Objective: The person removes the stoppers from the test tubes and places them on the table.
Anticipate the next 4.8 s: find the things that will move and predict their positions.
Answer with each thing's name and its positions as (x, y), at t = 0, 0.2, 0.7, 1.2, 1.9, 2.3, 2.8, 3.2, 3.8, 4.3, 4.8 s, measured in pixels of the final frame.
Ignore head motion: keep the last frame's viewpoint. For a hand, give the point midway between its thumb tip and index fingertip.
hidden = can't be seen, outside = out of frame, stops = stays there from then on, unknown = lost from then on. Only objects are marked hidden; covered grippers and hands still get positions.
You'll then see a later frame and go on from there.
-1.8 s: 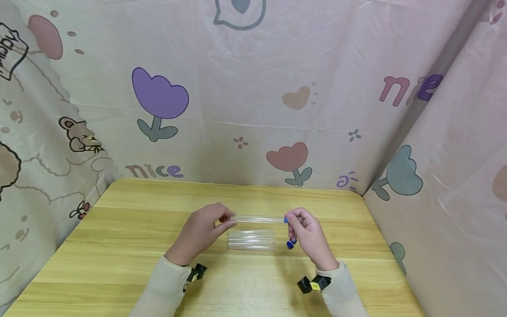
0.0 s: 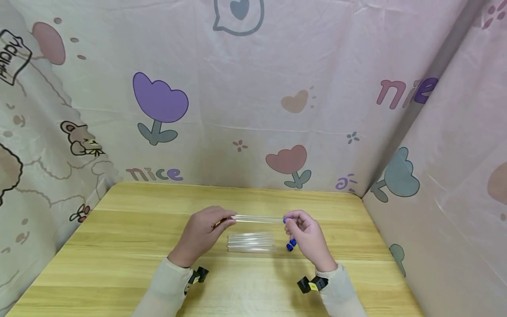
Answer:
left hand: (230, 221) (230, 221) (230, 222) (228, 219) (218, 224) (230, 223) (233, 228) (228, 234) (228, 227) stops

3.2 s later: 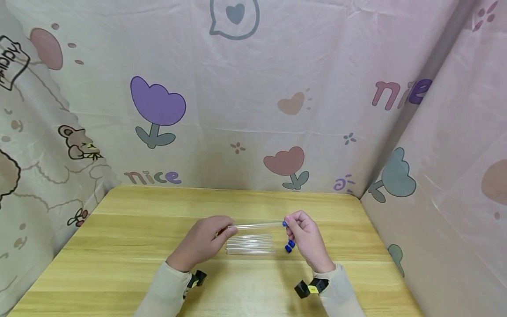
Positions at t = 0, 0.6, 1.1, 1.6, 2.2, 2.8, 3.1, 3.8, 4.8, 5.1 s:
left hand: (226, 236) (227, 230) (229, 225) (228, 226) (219, 227) (226, 222) (228, 224) (229, 226) (219, 228) (226, 223)
right hand: (282, 222) (280, 220) (282, 219) (283, 220) (282, 222) (279, 223) (278, 231) (279, 229) stops

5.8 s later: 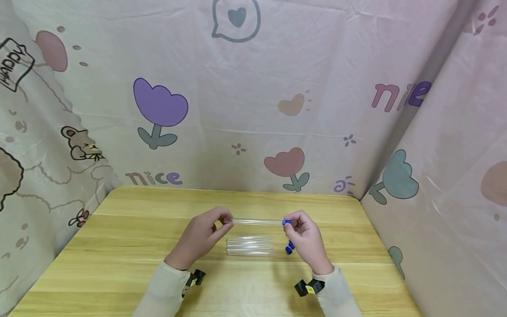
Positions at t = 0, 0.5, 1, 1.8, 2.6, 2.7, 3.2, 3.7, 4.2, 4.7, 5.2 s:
clear test tube: (257, 222) (256, 222) (257, 222) (249, 214) (252, 224) (252, 224) (251, 230) stops
left hand: (227, 225) (227, 225) (227, 225) (222, 216) (228, 223) (227, 223) (225, 231) (224, 234) (219, 225) (213, 215) (214, 217)

